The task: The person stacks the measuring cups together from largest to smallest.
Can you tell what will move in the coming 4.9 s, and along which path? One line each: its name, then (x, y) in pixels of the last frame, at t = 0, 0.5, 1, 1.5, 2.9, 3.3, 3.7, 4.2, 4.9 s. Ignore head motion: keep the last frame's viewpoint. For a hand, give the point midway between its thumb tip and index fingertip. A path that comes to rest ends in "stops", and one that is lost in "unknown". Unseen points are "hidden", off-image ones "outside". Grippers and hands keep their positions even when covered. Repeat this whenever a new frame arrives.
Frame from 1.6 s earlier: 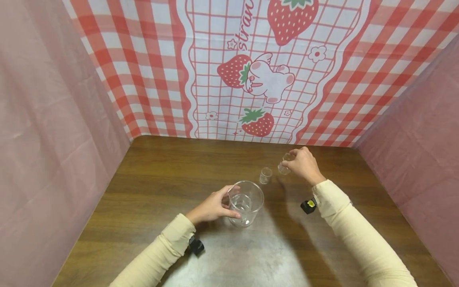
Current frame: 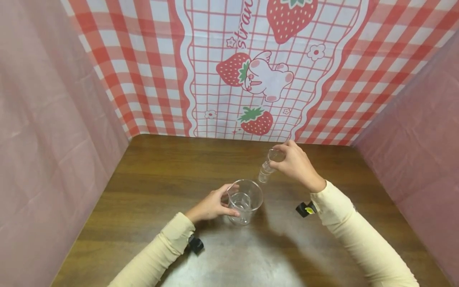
medium clear measuring cup: (273, 161) (270, 162) (267, 164) (264, 167) (252, 179) (249, 184) (247, 189) (245, 193) (243, 197)
right hand: (276, 156) (272, 157) (269, 159) (265, 162) (252, 176) (249, 180) (247, 184) (245, 189) (243, 194)

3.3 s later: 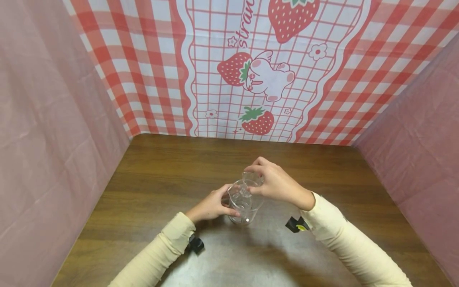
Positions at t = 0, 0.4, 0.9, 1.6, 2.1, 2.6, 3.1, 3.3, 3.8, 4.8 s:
medium clear measuring cup: (250, 184) (248, 189) (246, 193) (244, 197) (244, 199) (243, 200) (243, 201) stops
right hand: (250, 180) (248, 184) (246, 189) (244, 194) (243, 196) (244, 197) (244, 199) stops

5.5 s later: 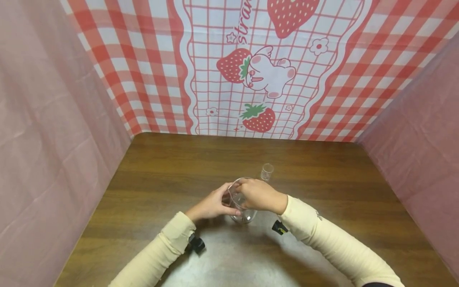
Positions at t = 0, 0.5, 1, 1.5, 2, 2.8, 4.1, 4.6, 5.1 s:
right hand: (243, 200) (244, 200) (240, 197) (242, 187) (245, 175) (256, 160) (265, 156) (268, 157) (269, 159)

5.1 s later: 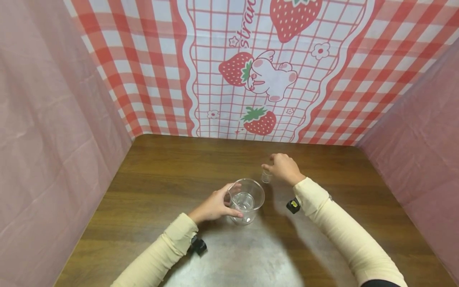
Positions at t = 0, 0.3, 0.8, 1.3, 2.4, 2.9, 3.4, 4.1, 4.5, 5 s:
small clear measuring cup: (267, 175) (267, 175) (266, 175) (266, 175) (268, 174) (269, 172) (269, 170) (269, 167) (269, 165) (268, 162)
right hand: (270, 162) (270, 164) (273, 172) (272, 174) (273, 171) (274, 168) (273, 165) (273, 164) (273, 161) (272, 159)

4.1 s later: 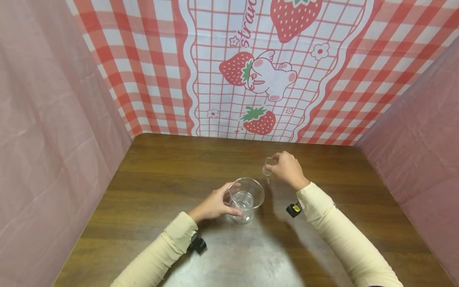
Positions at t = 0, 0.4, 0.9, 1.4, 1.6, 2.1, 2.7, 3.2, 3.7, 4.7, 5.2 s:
small clear measuring cup: (269, 167) (268, 164) (268, 162) (267, 159) (267, 158) (262, 160) (258, 164) (254, 169) (250, 175) (245, 189) (244, 193)
right hand: (273, 163) (273, 160) (272, 158) (271, 156) (270, 154) (266, 156) (262, 161) (258, 166) (252, 172) (246, 189) (246, 193)

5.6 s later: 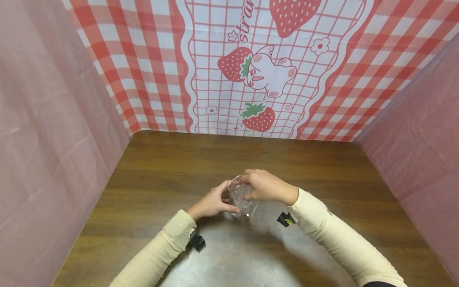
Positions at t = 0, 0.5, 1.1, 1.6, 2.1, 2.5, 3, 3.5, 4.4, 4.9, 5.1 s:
right hand: (245, 191) (243, 191) (243, 193) (244, 194) (245, 195) (246, 195) (241, 192) (240, 190) (243, 182) (247, 178) (248, 176)

